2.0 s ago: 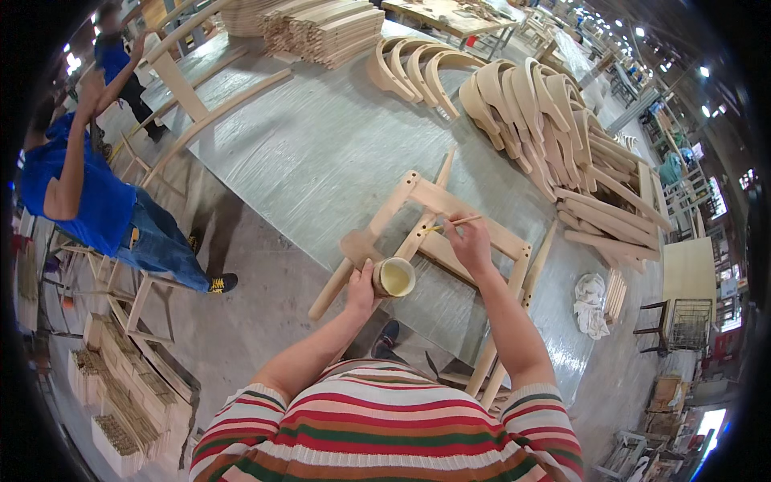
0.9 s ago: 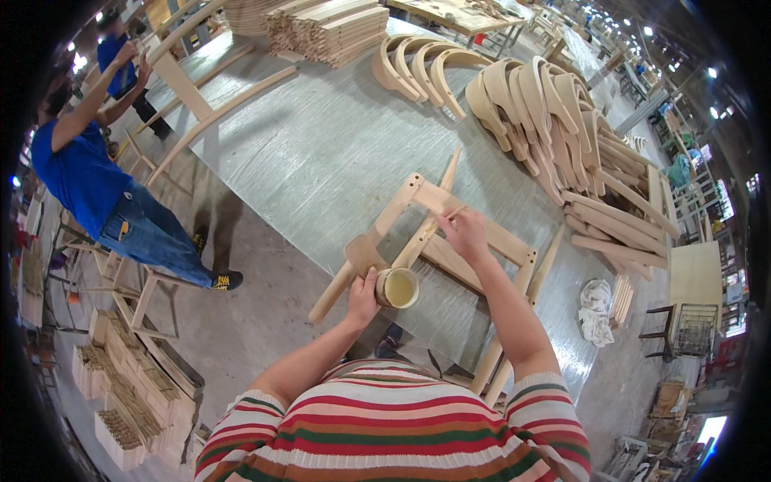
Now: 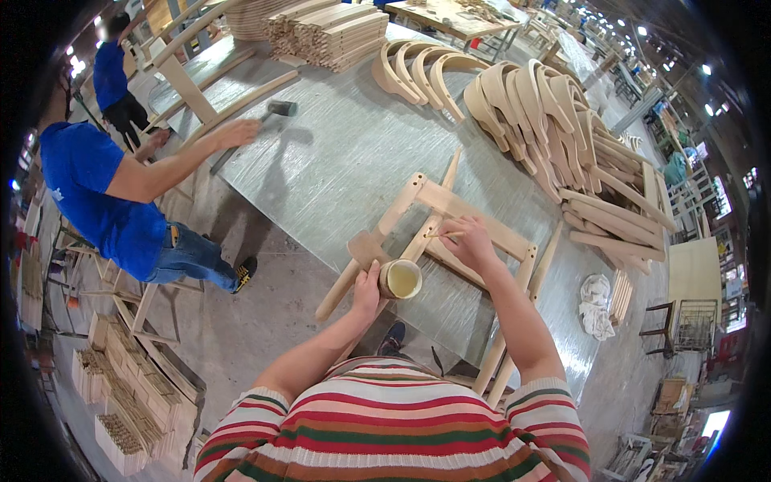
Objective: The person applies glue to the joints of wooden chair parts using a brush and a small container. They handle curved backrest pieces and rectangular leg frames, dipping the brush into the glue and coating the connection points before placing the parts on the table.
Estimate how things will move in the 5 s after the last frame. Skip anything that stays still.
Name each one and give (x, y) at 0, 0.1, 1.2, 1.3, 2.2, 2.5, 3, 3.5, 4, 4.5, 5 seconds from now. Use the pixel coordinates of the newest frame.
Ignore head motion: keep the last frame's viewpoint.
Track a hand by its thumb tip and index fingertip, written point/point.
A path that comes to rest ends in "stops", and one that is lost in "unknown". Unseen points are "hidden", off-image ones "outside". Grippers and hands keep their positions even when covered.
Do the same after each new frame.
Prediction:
small glue container with flat handle: (399, 280) (398, 279) (490, 276) (498, 275) (473, 285) (468, 289) (462, 292) (464, 290) (463, 283) (484, 271) (526, 286)
thin wooden glue brush: (453, 234) (457, 245) (540, 298) (537, 296) (563, 252) (560, 248) (557, 242) (555, 236) (552, 242) (559, 275) (571, 309)
left hand: (373, 261)/(382, 268) (374, 257)/(383, 261) (473, 254)/(480, 254) (483, 253)/(487, 254) (458, 269)/(460, 270) (452, 273)/(457, 274) (447, 276)/(453, 276) (448, 274)/(455, 278) (449, 265)/(453, 267) (474, 248)/(472, 249) (520, 261)/(519, 256)
right hand: (442, 235)/(447, 234) (448, 246)/(451, 242) (547, 298)/(546, 298) (547, 295)/(545, 301) (559, 250)/(561, 252) (556, 247)/(558, 249) (553, 239)/(554, 241) (552, 234)/(554, 237) (545, 242)/(551, 246) (558, 275)/(558, 275) (573, 302)/(568, 306)

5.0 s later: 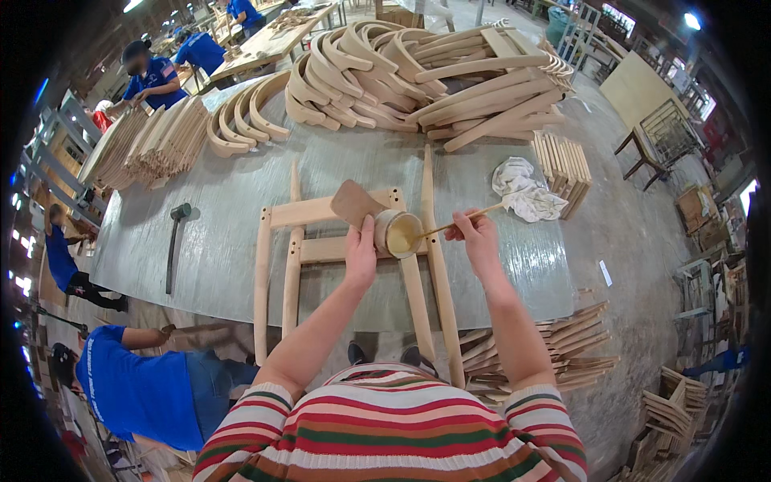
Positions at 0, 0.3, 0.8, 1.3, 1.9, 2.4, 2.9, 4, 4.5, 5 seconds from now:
small glue container with flat handle: (398, 234) (405, 233) (418, 232) (421, 233) (390, 265) (385, 269) (383, 269) (377, 273) (451, 236) (534, 226)
thin wooden glue brush: (459, 222) (468, 227) (467, 236) (478, 235) (468, 221) (460, 220) (453, 218) (446, 229) (522, 269) (540, 341)
left hand: (368, 218)/(373, 212) (376, 219)/(382, 217) (394, 216)/(400, 216) (399, 219)/(406, 222) (369, 255)/(378, 255) (365, 259)/(375, 260) (363, 260)/(373, 261) (353, 262)/(367, 262) (425, 223)/(435, 225) (519, 207)/(519, 211)
right hand: (455, 213)/(455, 221) (476, 222)/(475, 222) (477, 228)/(476, 240) (485, 230)/(486, 235) (457, 219)/(465, 219) (451, 218)/(458, 217) (445, 217)/(451, 216) (443, 227)/(449, 227) (534, 275)/(529, 267) (553, 366)/(549, 356)

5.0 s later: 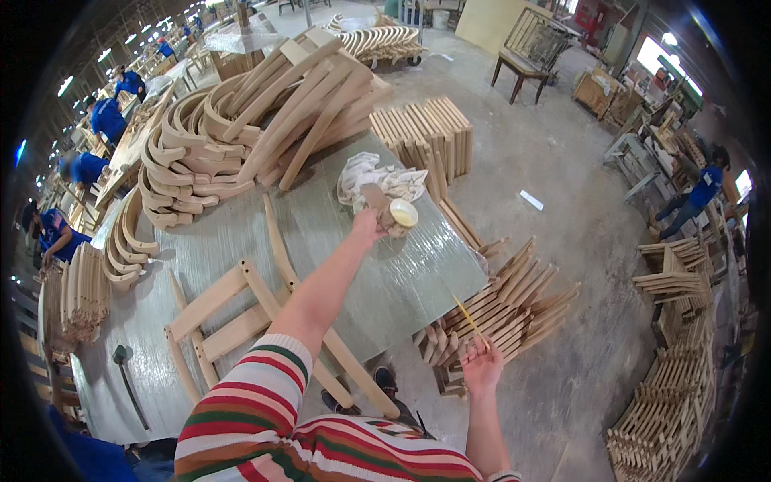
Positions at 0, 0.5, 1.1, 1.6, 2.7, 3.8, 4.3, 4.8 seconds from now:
thin wooden glue brush: (471, 322) (434, 249) stops
short wooden chair leg frame: (208, 301) (208, 301) (209, 302) (151, 333) (140, 345) stops
long wooden chair leg frame: (241, 329) (241, 329) (252, 322) (178, 351) (155, 368) stops
curved wooden chair backrest: hidden hidden hidden hidden hidden (138, 213) (156, 186) (123, 178)
left hand: (379, 205)/(383, 207) (219, 308)/(222, 304) (230, 438)/(230, 442) (178, 440)/(179, 443) (217, 404)/(204, 396) (161, 208)/(153, 213) (176, 177)/(169, 193) (153, 234)/(155, 234)
right hand: (495, 343)/(485, 335) (429, 254)/(416, 250) (368, 387)/(364, 358) (266, 417)/(261, 395) (341, 406)/(338, 393) (355, 318)/(354, 315) (367, 327)/(370, 327) (361, 321)/(361, 319)

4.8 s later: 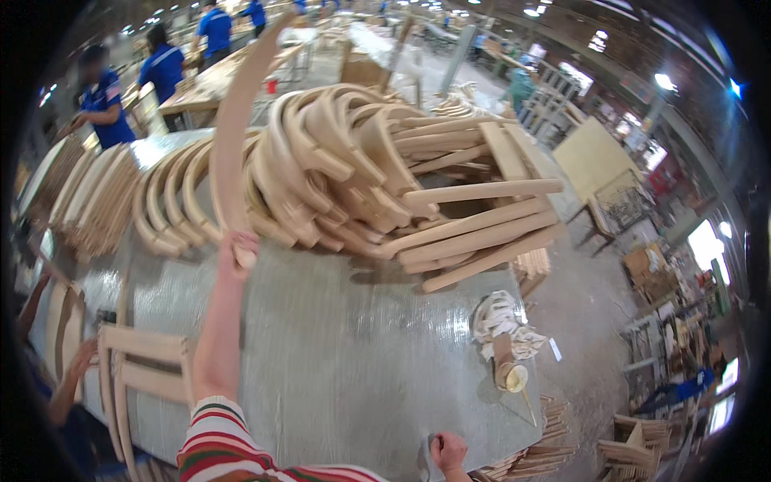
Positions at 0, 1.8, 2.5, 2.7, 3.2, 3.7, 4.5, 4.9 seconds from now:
curved wooden chair backrest: (233, 127) (381, 423) (388, 411) (384, 410) (371, 416) (389, 435) stops
curved wooden chair backrest: hidden (221, 132) (400, 286) (404, 353) (383, 380) (396, 394) stops
curved wooden chair backrest: hidden hidden hidden hidden (267, 168) (267, 168) (261, 160) (246, 154)
left hand: (236, 230)/(238, 231) (241, 187)/(242, 191) (268, 382)/(268, 344) (292, 402)/(299, 368) (286, 234)/(280, 237) (271, 213)/(253, 217) (283, 174)/(255, 170) (269, 170)/(241, 167)
right hand: (436, 440)/(437, 438) (472, 455)/(474, 455) (493, 451)/(496, 446) (494, 454)/(505, 446) (483, 451)/(493, 446) (482, 456)/(492, 450) stops

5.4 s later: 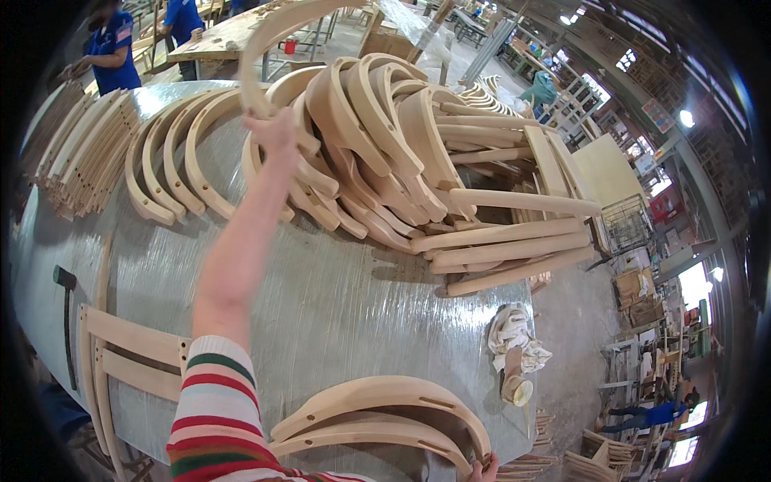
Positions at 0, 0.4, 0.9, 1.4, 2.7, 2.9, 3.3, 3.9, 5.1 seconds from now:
small glue container with flat handle: (518, 390) (518, 390) (518, 390) (518, 390) (518, 390) (518, 390) (518, 390) (518, 390) (450, 460)
thin wooden glue brush: (526, 417) (526, 417) (526, 417) (526, 417) (526, 417) (526, 417) (526, 417) (527, 417) (540, 481)
curved wooden chair backrest: (376, 429) (389, 419) (380, 420) (386, 428) (409, 426) (409, 426) (409, 434) outside outside
curved wooden chair backrest: (389, 389) (407, 380) (394, 380) (399, 391) (418, 384) (408, 381) (408, 394) (372, 377) (372, 377)
curved wooden chair backrest: (277, 90) (277, 90) (277, 90) (277, 104) (430, 365) (421, 380) (426, 389) (371, 379) (371, 379)
curved wooden chair backrest: (263, 39) (334, 74) (367, 97) stops
left hand: (293, 111)/(256, 110) (405, 125)/(355, 107) (327, 139)/(287, 135) (297, 138)/(271, 133) (293, 372)/(296, 360) (274, 387)/(281, 370) (264, 442)/(259, 427) (455, 386)/(454, 376) (444, 439)/(462, 439)
right hand: (469, 462)/(486, 453) (476, 455)/(486, 450) (472, 458)/(482, 453) (473, 460)/(487, 453) (474, 390)/(482, 370) (452, 411)/(472, 377) (440, 417)/(455, 386) (525, 414)/(516, 412) (533, 464)/(528, 463)

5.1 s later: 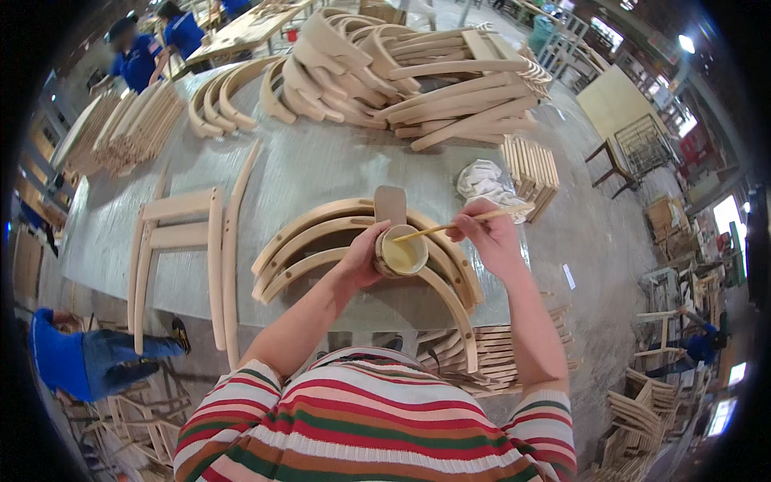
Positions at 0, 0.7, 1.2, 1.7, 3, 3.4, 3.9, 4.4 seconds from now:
small glue container with flat handle: (401, 251) (300, 294) (269, 294) (265, 285) (262, 259) (254, 278) (251, 300) (257, 284)
thin wooden glue brush: (464, 222) (262, 283) (265, 289) (291, 243) (293, 254) (296, 212) (280, 206) (273, 205)
left hand: (390, 222)/(413, 232) (277, 262)/(298, 264) (248, 266)/(267, 264) (236, 271)/(258, 263) (239, 255)/(251, 245) (232, 278)/(246, 268) (228, 300)/(244, 287) (235, 284)/(255, 269)
right hand: (463, 219)/(460, 222) (270, 288)/(278, 284) (289, 287)/(284, 283) (301, 234)/(304, 239) (318, 234)/(319, 236) (303, 202)/(310, 207) (284, 204)/(293, 205) (276, 206)/(287, 206)

